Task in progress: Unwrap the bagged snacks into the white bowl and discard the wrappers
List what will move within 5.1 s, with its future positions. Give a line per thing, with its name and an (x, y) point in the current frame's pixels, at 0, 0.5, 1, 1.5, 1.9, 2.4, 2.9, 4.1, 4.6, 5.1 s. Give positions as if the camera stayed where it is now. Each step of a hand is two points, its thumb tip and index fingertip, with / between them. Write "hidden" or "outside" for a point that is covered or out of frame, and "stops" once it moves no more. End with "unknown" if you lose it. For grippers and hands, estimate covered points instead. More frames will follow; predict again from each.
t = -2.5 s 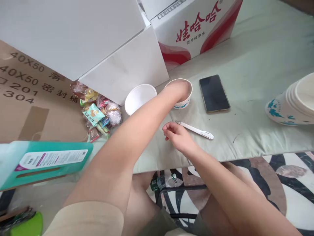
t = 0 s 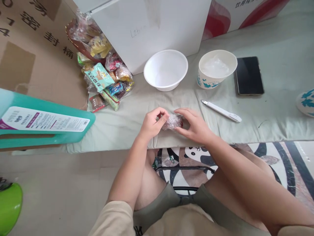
clear plastic wrap: (173, 121) (178, 118) (179, 116) (174, 111) (181, 111) (175, 124) (172, 133) (171, 114) (166, 117) (146, 125)
left hand: (171, 114)/(168, 119) (171, 122)/(173, 116) (170, 116)/(167, 117) (152, 114)/(149, 105) (168, 127)/(169, 130) (173, 127)/(170, 119) (175, 125)/(173, 125) (160, 108)/(154, 113) (151, 103)/(148, 112) (111, 103)/(114, 117)
right hand: (174, 127)/(172, 115) (187, 117)/(187, 112) (191, 112)/(195, 114) (201, 111)/(201, 101) (195, 114)/(193, 118) (185, 122)/(190, 123) (187, 124)/(183, 126) (194, 108)/(187, 106) (181, 114)/(177, 111) (173, 121)/(170, 114)

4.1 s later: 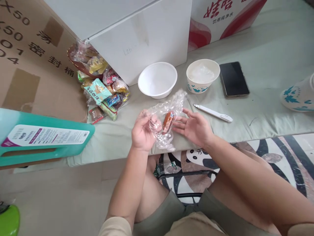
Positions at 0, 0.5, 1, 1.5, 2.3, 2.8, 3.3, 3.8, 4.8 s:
red-brown snack packet: (168, 122) (175, 126) (171, 131) (166, 73) (161, 84) stops
clear plastic wrap: (165, 119) (160, 123) (141, 132) (146, 132) (165, 119) (172, 116) (166, 116) (168, 112) (175, 120)
left hand: (152, 115)/(148, 120) (145, 111)/(143, 120) (108, 114)/(112, 127) (121, 111)/(123, 123) (136, 113)/(135, 117) (150, 110)/(151, 117) (139, 107)/(143, 115) (135, 108)/(143, 117) (128, 135)/(148, 130)
right hand: (185, 112)/(180, 111) (174, 119)/(171, 117) (168, 126)/(164, 120) (171, 76)/(175, 67) (186, 103)/(186, 106) (194, 98)/(197, 104) (185, 102)/(190, 98) (187, 103)/(194, 93) unknown

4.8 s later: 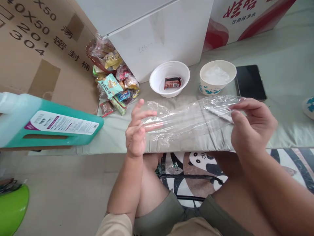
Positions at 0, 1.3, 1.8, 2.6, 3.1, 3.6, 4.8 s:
clear plastic wrap: (187, 118) (177, 146) (181, 122) (181, 128) (185, 131) (195, 112) hidden
left hand: (139, 128)/(159, 125) (169, 129)/(169, 124) (179, 118)/(175, 118) (178, 126)/(173, 110) (174, 126)/(175, 124) (176, 121)/(171, 111) (125, 107)/(124, 113)

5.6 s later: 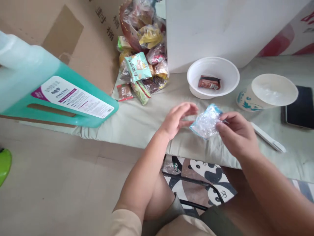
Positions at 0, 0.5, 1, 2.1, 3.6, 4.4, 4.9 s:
blue snack packet: (206, 122) (211, 120) (192, 118) (205, 125) (207, 79) stops
clear plastic wrap: (206, 123) (215, 122) (209, 125) (219, 142) (208, 125) (216, 120) (208, 123)
left hand: (192, 104)/(192, 109) (217, 110)/(221, 104) (197, 102)/(202, 103) (231, 119)/(222, 118) (196, 110)/(195, 119) (191, 109)/(186, 109) (190, 104)/(188, 111)
right hand: (215, 122)/(217, 119) (229, 134)/(229, 136) (240, 143)/(233, 144) (229, 130)/(230, 132) (230, 131)/(226, 116) (252, 120)/(245, 122) (232, 123)/(231, 120)

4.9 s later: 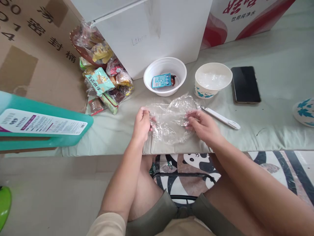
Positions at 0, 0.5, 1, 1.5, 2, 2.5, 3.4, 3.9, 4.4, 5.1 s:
clear plastic wrap: (171, 120) (176, 122) (177, 121) (174, 123) (176, 123) (179, 128) (175, 131) (180, 143) (181, 123) (183, 133)
left hand: (150, 106)/(150, 113) (146, 112)/(142, 115) (145, 104)/(141, 112) (145, 105)/(139, 115) (145, 115)/(142, 115) (148, 113)/(143, 111) (147, 125)/(146, 113) (154, 119)/(153, 103) (175, 119)/(171, 116) (163, 114)/(169, 127)
right hand: (186, 116)/(187, 113) (204, 105)/(199, 112) (206, 107)/(203, 113) (204, 108)/(200, 112) (212, 104)/(210, 104) (206, 109)/(208, 111) (209, 116)/(207, 110) (177, 140)/(179, 143) (183, 120)/(181, 119) (198, 119)/(192, 124)

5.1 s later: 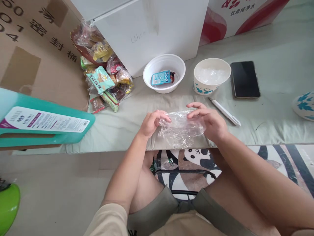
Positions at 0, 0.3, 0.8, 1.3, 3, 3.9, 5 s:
clear plastic wrap: (181, 127) (180, 121) (178, 119) (177, 116) hidden (211, 79) (211, 79)
plastic-wrapped green and red snack: (111, 101) (111, 101) (111, 101) (111, 101) (111, 101) hidden (166, 118)
left hand: (162, 110)/(168, 122) (167, 118)/(165, 110) (168, 120)/(168, 114) (166, 116)/(161, 106) (111, 108)/(108, 111) (143, 101)/(149, 108) (158, 99)/(173, 110)
right hand: (196, 114)/(190, 119) (184, 117)/(187, 107) (186, 116)/(184, 116) (185, 119)/(188, 115) (139, 89)/(133, 87) unknown

